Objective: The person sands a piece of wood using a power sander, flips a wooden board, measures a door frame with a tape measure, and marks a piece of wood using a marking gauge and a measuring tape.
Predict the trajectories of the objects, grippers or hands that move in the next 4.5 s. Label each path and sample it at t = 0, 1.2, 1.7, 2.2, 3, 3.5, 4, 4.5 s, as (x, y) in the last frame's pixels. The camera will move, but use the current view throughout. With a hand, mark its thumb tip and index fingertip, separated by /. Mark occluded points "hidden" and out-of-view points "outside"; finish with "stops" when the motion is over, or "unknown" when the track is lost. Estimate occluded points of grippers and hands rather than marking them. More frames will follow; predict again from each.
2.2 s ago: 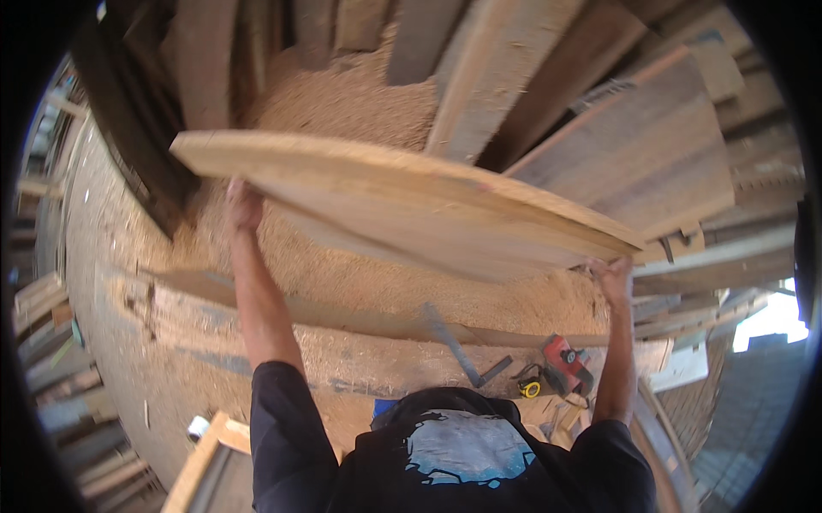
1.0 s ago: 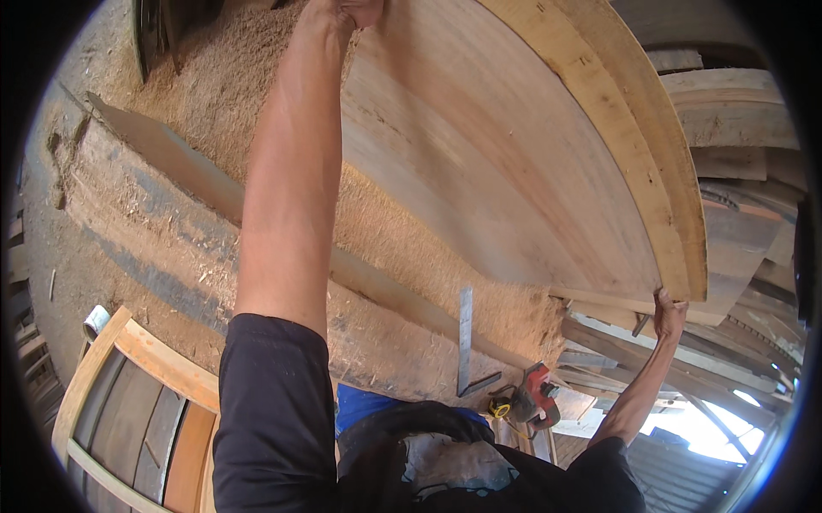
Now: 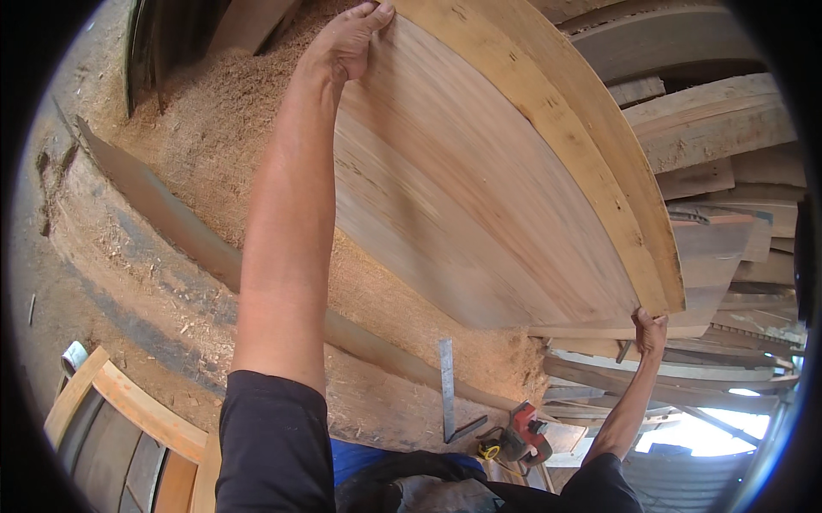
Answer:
wide pale wooden panel: (469, 205) (489, 215) (494, 212) (461, 203) (479, 212) stops
long yellowish wooden beam: (572, 115) (600, 142) (625, 156) (634, 163) (404, 240) (246, 418) (255, 404) (270, 494)
yellow and black tape measure: (489, 450) (489, 450) (489, 450) (489, 450) hidden hidden (475, 423) (466, 463)
left hand: (385, 8)/(390, 8) (351, 13)/(355, 12) (358, 16)/(365, 15) (374, 62)/(371, 70) (330, 244)/(313, 222) (238, 352)/(233, 337) (245, 381)/(213, 376) (297, 443)/(271, 431)
right hand: (640, 310)/(648, 296) (627, 300)/(640, 280) (626, 304)/(636, 291) (619, 318)/(616, 298) (462, 433)/(474, 407) (460, 437)/(489, 415) (465, 427)/(480, 411) (466, 432)/(443, 430)

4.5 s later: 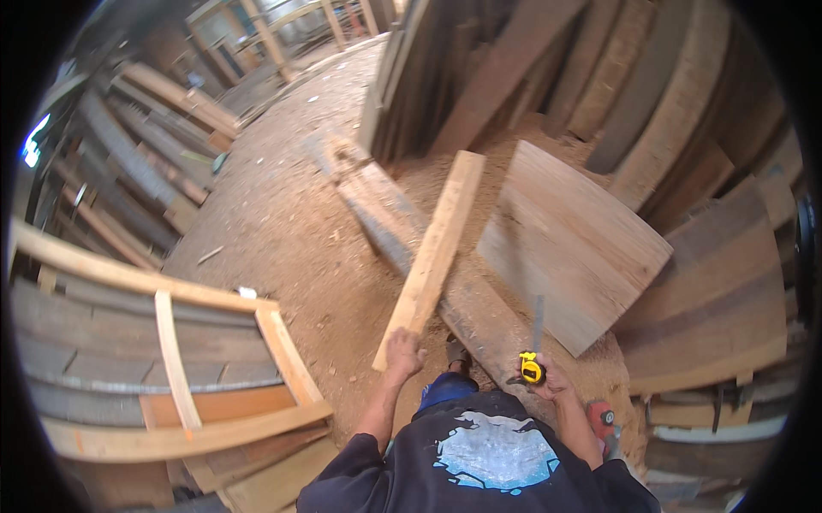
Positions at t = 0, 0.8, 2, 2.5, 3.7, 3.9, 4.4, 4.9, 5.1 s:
yellow and black tape measure: (530, 369) (268, 401) (91, 303) (92, 272) (92, 272) (87, 266) (87, 271) (96, 255) (96, 256)
left hand: (424, 351)/(413, 335) (290, 394)/(289, 384) (115, 438)/(113, 436) (116, 445)/(115, 444) (117, 451)/(116, 450) (116, 443)/(114, 440) (118, 446)/(117, 446) stops
right hand: (538, 356)/(524, 357) (283, 405)/(269, 380) (114, 297)/(102, 302) (115, 270)/(103, 271) (114, 273)/(104, 272) (115, 258)/(105, 257) (112, 264)/(103, 264) stops

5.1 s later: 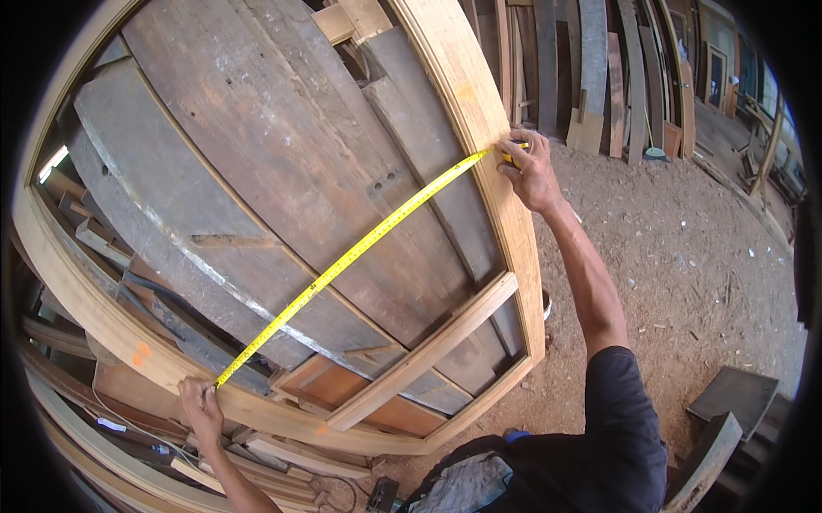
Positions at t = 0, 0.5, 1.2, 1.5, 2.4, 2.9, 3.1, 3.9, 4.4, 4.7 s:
yellow and black tape measure: (515, 153) (513, 151) (472, 386) (486, 495) outside outside outside outside outside outside
left hand: (210, 390)/(209, 390) (209, 389)/(209, 389) (277, 395)/(278, 392) (433, 431)/(439, 417) unknown
right hand: (508, 170)/(500, 144) (508, 171)/(501, 144) (495, 375)/(483, 358) (498, 469)/(502, 455) outside outside outside outside outside outside

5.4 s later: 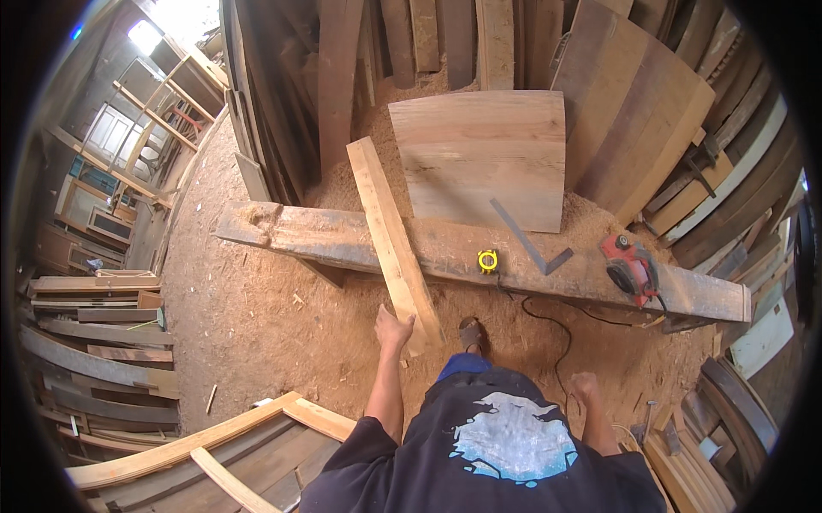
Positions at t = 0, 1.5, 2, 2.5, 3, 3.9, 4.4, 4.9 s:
long yellowish wooden beam: (390, 240) (386, 272) (389, 274) (396, 273) (398, 272) (399, 274) (358, 264) (367, 262)
yellow and black tape measure: (488, 260) (384, 314) (426, 292) (434, 296) (437, 297) (472, 267) (499, 266) (502, 262)
left hand: (406, 320)/(374, 309) (389, 327)/(397, 329) (387, 330)/(378, 316) (390, 332)/(385, 313) (391, 331)/(386, 313) (399, 331)/(397, 330) (378, 315)/(377, 317) (419, 321)/(424, 323)
right hand: (565, 379)/(570, 383) (391, 334)/(385, 305) (436, 309)/(430, 299) (440, 311)/(436, 298) (442, 311)/(437, 297) (467, 279)/(471, 259) (497, 280)/(504, 256) (521, 301)/(535, 283)

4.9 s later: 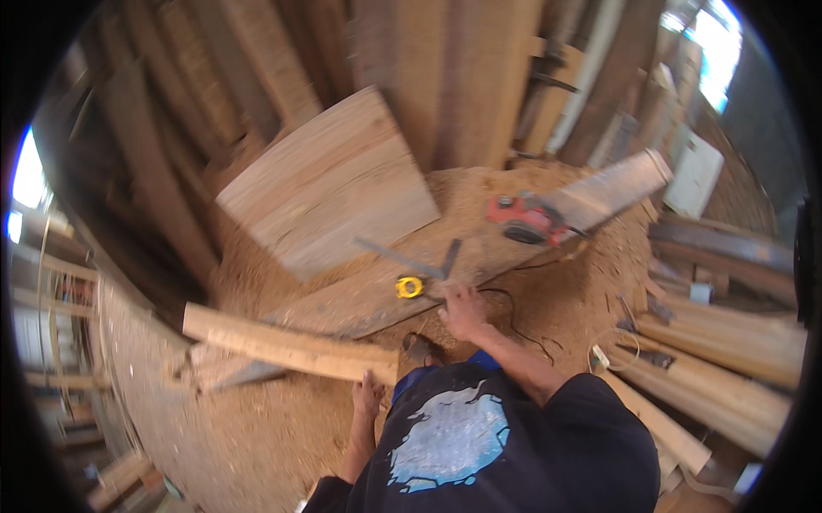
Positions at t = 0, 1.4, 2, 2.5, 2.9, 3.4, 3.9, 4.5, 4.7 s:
wooden marking gauge: hidden (578, 407) (578, 407) (578, 407) (573, 408) (597, 397) (664, 355) (574, 308) (530, 309)
left hand: (370, 371)/(376, 370) (519, 324)/(513, 329) (540, 352)/(536, 333) (535, 345)/(540, 327) (539, 334)/(546, 320) (546, 354)/(542, 343) (658, 348)/(657, 329) (556, 300)/(557, 280) (508, 287)/(508, 266)
right hand: (449, 312)/(454, 288) (569, 386)/(565, 387) (564, 403)/(558, 406) (557, 395)/(558, 396) (552, 393)/(552, 396) (575, 416)/(570, 411) (654, 406)/(641, 392) (604, 340)/(586, 354) (583, 331)/(564, 345)

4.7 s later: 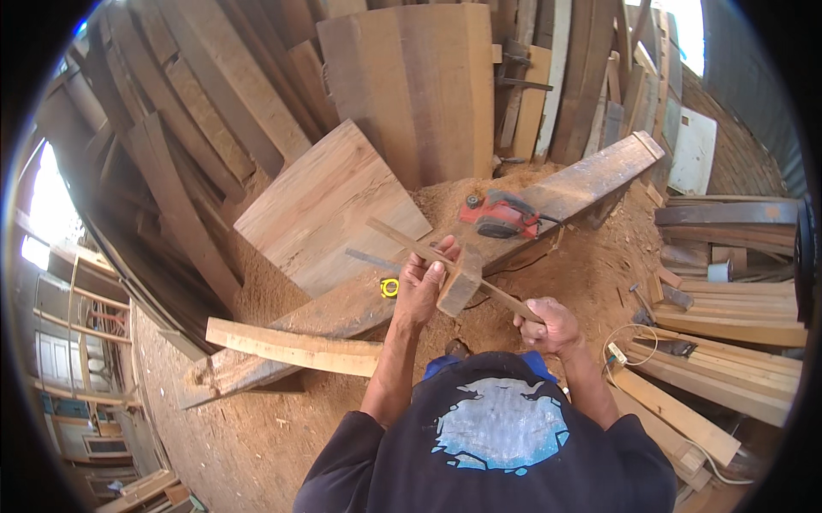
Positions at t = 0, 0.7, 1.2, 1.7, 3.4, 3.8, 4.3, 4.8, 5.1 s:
metal try square: (381, 263) (381, 263) (381, 263) (389, 267) (351, 262) (350, 264) (354, 258) (354, 262) (358, 241)
wooden marking gauge: (460, 280) (378, 299) (373, 323) (337, 327) (301, 338) stops
left hand: (441, 263)/(441, 246) (365, 300)/(360, 284) (356, 329)/(368, 311) (324, 338)/(337, 320) (301, 350)/(306, 333) (303, 350)/(307, 335) (295, 346)/(305, 327) stops
right hand: (535, 302)/(518, 319) (466, 288)/(464, 297) (439, 245)/(439, 247) (422, 277)/(415, 263) (367, 230)/(379, 228) (366, 233)/(378, 231) (372, 227)/(383, 227) (372, 231)/(384, 229) (379, 227)/(394, 228)

